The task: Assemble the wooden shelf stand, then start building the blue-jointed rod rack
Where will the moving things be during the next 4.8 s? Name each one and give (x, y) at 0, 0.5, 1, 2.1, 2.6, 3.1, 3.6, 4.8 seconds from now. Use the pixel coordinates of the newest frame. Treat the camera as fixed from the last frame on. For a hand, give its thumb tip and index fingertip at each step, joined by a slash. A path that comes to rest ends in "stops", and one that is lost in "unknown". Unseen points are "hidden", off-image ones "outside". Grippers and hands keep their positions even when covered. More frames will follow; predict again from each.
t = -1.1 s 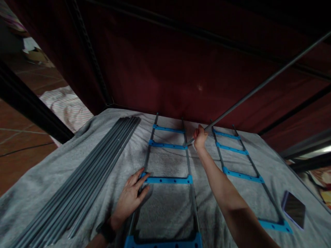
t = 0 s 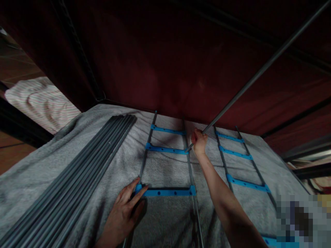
blue-jointed rack side frame: (167, 184) (167, 184) (167, 184) (164, 186) (165, 181) (164, 181) (163, 184) (165, 193)
gray metal rod: (243, 90) (246, 91) (267, 84) (262, 92) stops
left hand: (141, 202)/(147, 187) (140, 202)/(147, 188) (140, 200)/(147, 187) (137, 199)/(144, 184) (162, 187)/(165, 181) (194, 179)/(189, 180) (194, 179)/(191, 182) (86, 205)/(89, 197)

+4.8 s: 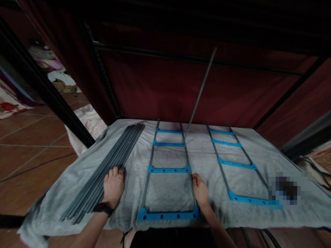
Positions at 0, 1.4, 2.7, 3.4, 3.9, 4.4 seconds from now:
gray metal rod: hidden (198, 187) (265, 151) hidden hidden (201, 88)
left hand: (120, 175)/(120, 173) (162, 212)/(166, 209) (142, 173)/(142, 169) (150, 163)/(149, 158) stops
right hand: (196, 179)/(192, 177) (189, 191)/(184, 195) (219, 163)/(216, 172) unknown

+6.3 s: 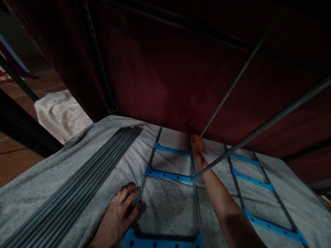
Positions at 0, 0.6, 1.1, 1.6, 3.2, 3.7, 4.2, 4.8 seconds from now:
blue-jointed rack side frame: (165, 220) (165, 220) (165, 220) (163, 229) hidden hidden outside outside
gray metal rod: (256, 132) (256, 132) (256, 132) (256, 132) (191, 230) (191, 215) (187, 203) (186, 197)
gray metal rod: (235, 83) (234, 86) (228, 104) (228, 104) (196, 189) (198, 184) (193, 174) (188, 170)
left hand: (138, 205)/(141, 190) (138, 204)/(140, 191) (139, 203)/(140, 189) (136, 201)/(139, 190) (51, 207)/(72, 173) (127, 174)/(124, 162) (113, 210)/(105, 193) (106, 207)/(108, 194)
right hand: (193, 136)/(194, 139) (193, 136)/(194, 141) (204, 171)/(203, 169) outside/(195, 242) outside (220, 247)/(210, 228) (203, 223)/(195, 209) (135, 188)/(128, 181)

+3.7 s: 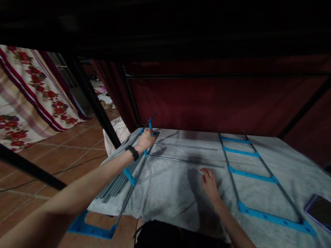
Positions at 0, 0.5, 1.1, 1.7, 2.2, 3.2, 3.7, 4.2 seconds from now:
blue-jointed rack side frame: (130, 174) (128, 173) (129, 177) (133, 176) (130, 178) (138, 143) stops
left hand: (153, 136)/(151, 133) (149, 165)/(144, 159) (145, 166)/(145, 161) (146, 163)/(147, 161) (147, 165)/(147, 162) (162, 161)/(162, 156) (169, 158)/(171, 157) (168, 158)/(170, 156)
right hand: (205, 178)/(199, 171) (197, 172)/(191, 166) (158, 156)/(154, 154) unknown

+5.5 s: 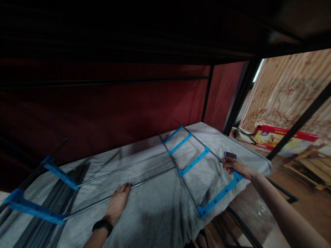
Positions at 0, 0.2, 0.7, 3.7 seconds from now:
blue-jointed rack side frame: (195, 162) (198, 161) (192, 173) (200, 200)
gray metal rod: (129, 187) (129, 187) (127, 186) (125, 199)
left hand: (125, 195)/(132, 186) (123, 194)/(131, 185) (120, 195)/(128, 187) (134, 199)/(139, 191)
right hand: (222, 167)/(221, 165) (224, 166)/(219, 160) (219, 202)/(210, 187) (232, 242)/(215, 227)

